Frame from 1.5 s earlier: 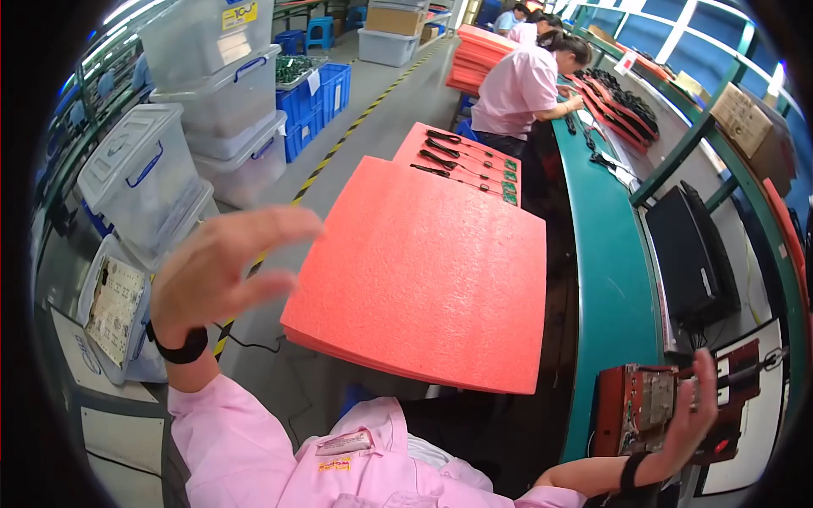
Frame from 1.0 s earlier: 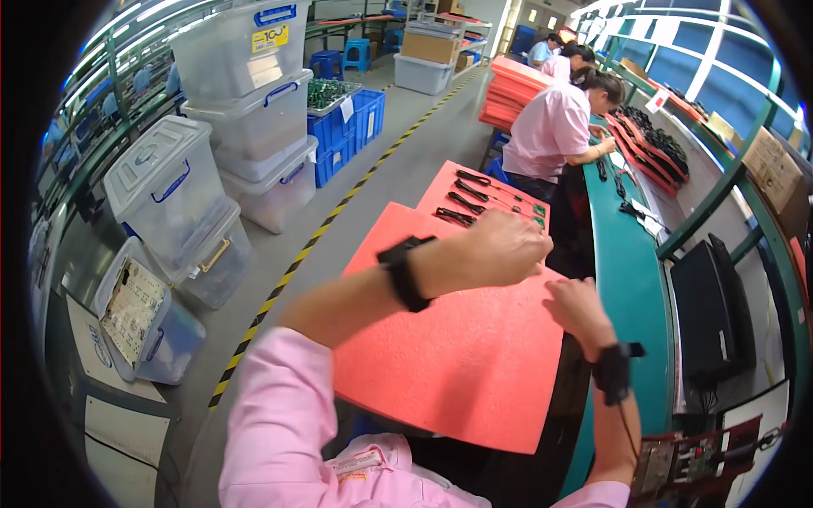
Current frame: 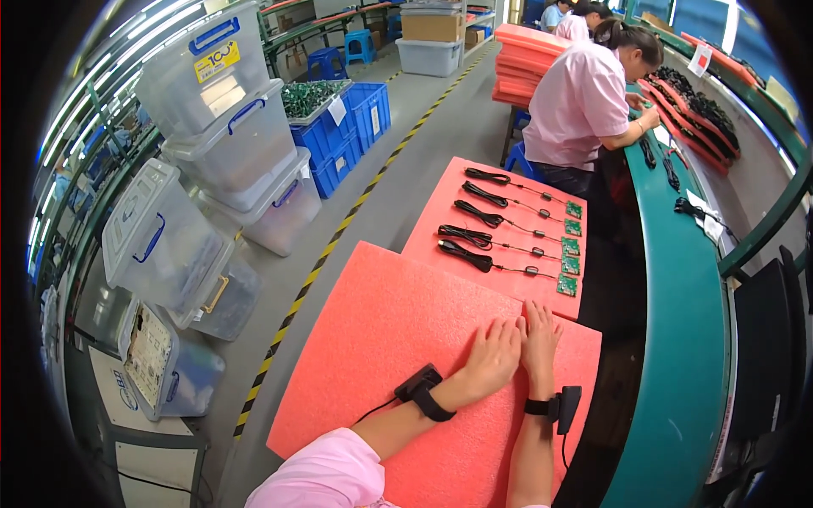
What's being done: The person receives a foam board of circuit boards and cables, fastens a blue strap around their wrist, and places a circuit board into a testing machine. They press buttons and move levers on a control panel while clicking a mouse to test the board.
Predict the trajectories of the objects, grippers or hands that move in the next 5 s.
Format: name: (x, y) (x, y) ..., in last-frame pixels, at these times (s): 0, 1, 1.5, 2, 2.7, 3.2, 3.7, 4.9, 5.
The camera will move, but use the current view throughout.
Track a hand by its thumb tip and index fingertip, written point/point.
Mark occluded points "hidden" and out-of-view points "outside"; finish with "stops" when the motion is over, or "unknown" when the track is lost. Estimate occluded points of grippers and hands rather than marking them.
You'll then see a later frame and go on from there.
pink foam board with circuit boards: (502, 235) (502, 235) (502, 235) (502, 235) (502, 235) (502, 235) (502, 235) (543, 234) (548, 231)
left hand: (511, 361)/(514, 326) (526, 343)/(534, 352) (556, 378)/(550, 377) (560, 393)/(550, 391) (499, 319)/(525, 338) (454, 290)/(445, 285) (351, 153)/(368, 168) (371, 151)/(383, 145) (380, 158)/(391, 156)
right hand: (520, 320)/(529, 302) (494, 411)/(504, 403) (465, 427)/(471, 437) (475, 437)/(473, 449) (461, 443)/(461, 446) (588, 399)/(603, 381) (662, 288)/(668, 290) (703, 267)/(699, 258) (704, 264)/(700, 258)

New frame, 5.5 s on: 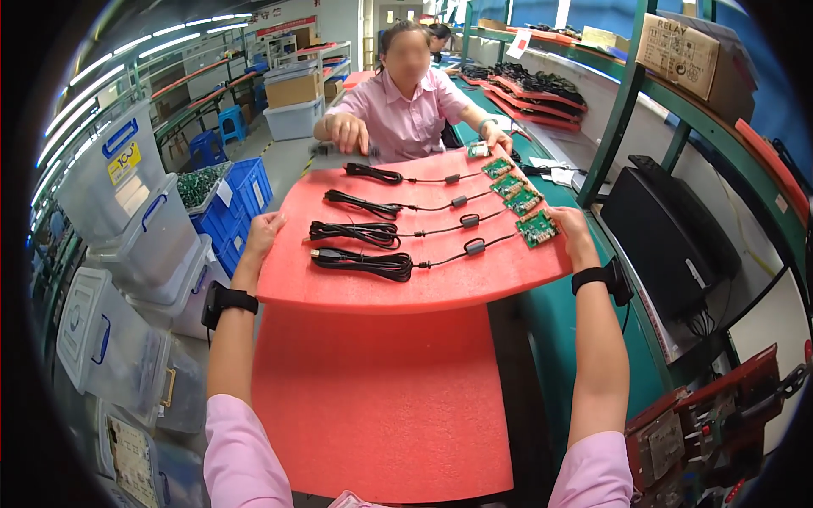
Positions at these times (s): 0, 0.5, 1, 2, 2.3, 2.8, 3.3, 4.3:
pink foam board with circuit boards: (413, 229) (423, 228) (431, 243) (594, 396) hidden hidden hidden hidden
left hand: (287, 217)/(291, 220) (286, 225)/(289, 216) (271, 236)/(278, 228) unknown

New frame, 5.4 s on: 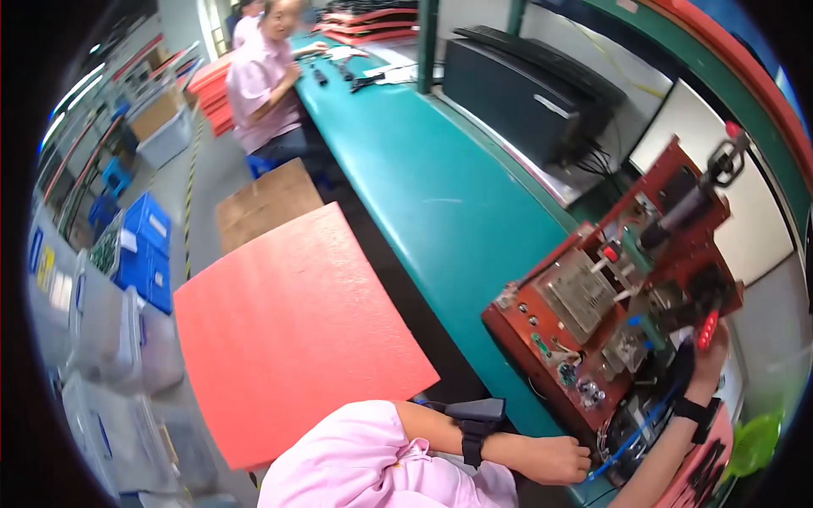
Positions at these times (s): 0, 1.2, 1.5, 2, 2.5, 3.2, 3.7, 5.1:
blue anti-static strap: hidden (550, 471) (560, 465) (550, 475) (581, 489) (617, 475) outside outside
left hand: (562, 487)/(569, 474) (530, 462)/(541, 454) (537, 473)/(556, 458) (549, 480)/(556, 467) (564, 497)/(582, 481) (615, 460)/(611, 467) outside outside
right hand: (704, 321)/(707, 308) (557, 491)/(561, 483) (560, 483)/(564, 476) (535, 500)/(531, 493) (583, 493)/(589, 463) (607, 472)/(657, 449) (645, 445)/(667, 426) (616, 468)/(625, 463)

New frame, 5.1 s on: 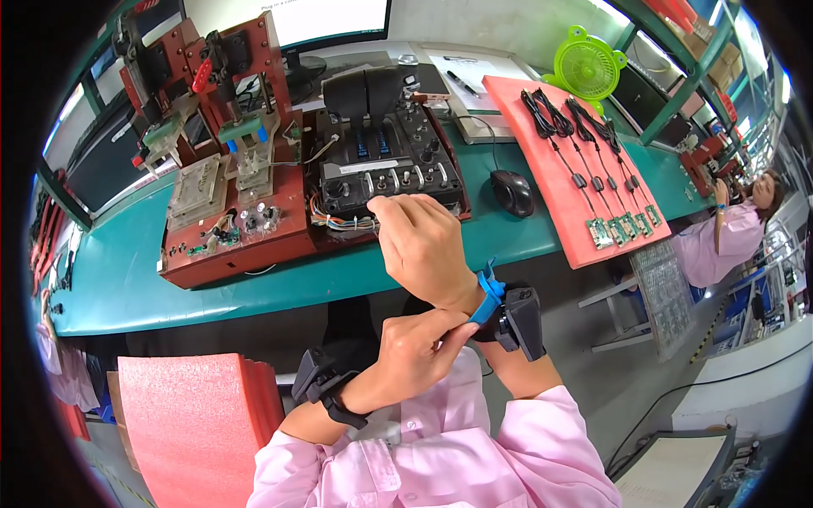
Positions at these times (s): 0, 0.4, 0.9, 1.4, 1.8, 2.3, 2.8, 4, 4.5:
blue anti-static strap: (488, 300) (498, 329) (490, 312) (483, 325) (465, 332) (476, 311) (477, 322) hidden hidden
left hand: (476, 332)/(466, 331) (460, 340)/(452, 331) (448, 332)/(451, 326) (429, 327)/(417, 287) (456, 363)/(471, 299) (484, 335)/(484, 287) (497, 346)/(492, 265) (341, 285)/(332, 294) (336, 291)/(329, 300)
right hand: (388, 220)/(376, 205) (406, 233)/(388, 231) (397, 215)/(380, 204) (372, 276)/(360, 276) (367, 299)/(353, 304) (406, 240)/(395, 252) (438, 207)/(421, 198) (588, 167)/(588, 167) (580, 194)/(587, 195)

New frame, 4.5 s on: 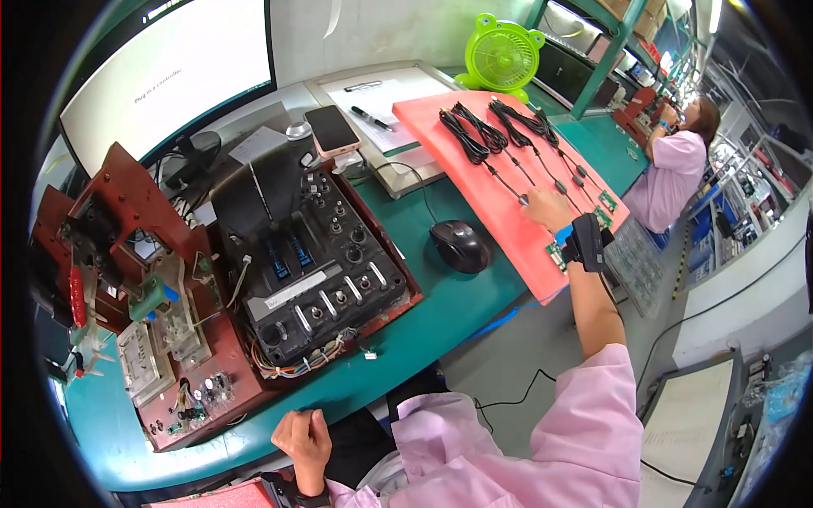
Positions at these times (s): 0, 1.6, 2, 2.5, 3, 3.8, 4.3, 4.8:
green circuit board with black cable: (556, 255) (249, 445) (252, 441) (301, 470) (297, 472) (286, 479) (281, 487) outside
left hand: (316, 410)/(313, 420) (295, 494)/(204, 430) (408, 491)/(371, 459) (440, 474)/(424, 434) (446, 467)/(434, 432) (286, 474)/(273, 425) (405, 498)/(373, 467) outside
right hand: (529, 207)/(537, 204) (333, 471)/(313, 469) (317, 463)/(317, 457) (324, 468)/(327, 461) (335, 465)/(334, 460) (363, 443)/(365, 451) (383, 444)/(365, 429) outside/(277, 468)

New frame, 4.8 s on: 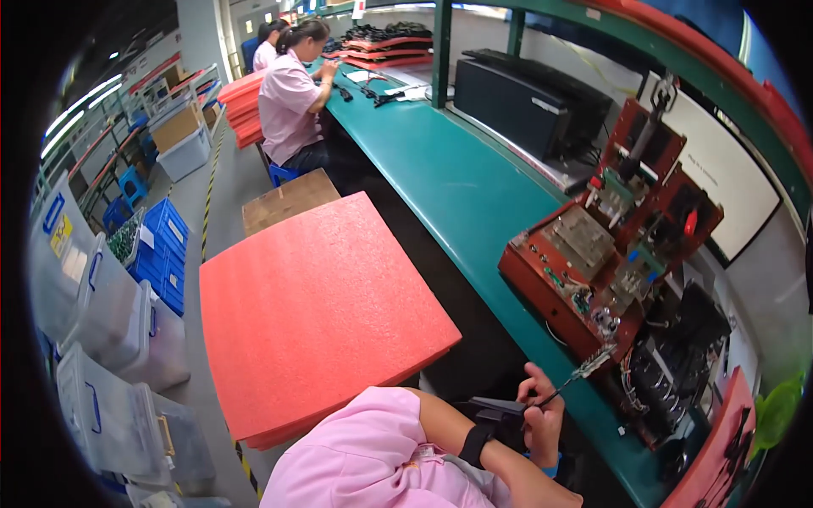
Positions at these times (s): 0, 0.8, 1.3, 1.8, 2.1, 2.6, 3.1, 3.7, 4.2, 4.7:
green circuit board with black cable: (594, 362) (477, 369) (533, 361) (587, 372) (603, 374) (633, 304) (598, 231) (603, 220) (601, 223) (613, 226)
left hand: outside (589, 497)/(561, 504) (600, 481)/(571, 462) (572, 399)/(602, 344) (545, 391)/(583, 343) (577, 303)/(632, 286) (547, 230)/(578, 216) (559, 230)/(587, 233) (564, 235)/(584, 239) (581, 207)/(582, 198)
right hand: (519, 417)/(527, 369) (478, 427)/(475, 394) (528, 404)/(511, 391) (537, 411)/(525, 409) (544, 407)/(540, 402) (525, 424)/(539, 397) (491, 426)/(515, 357) (491, 391)/(531, 334) (488, 389)/(521, 339) (497, 390)/(512, 363)

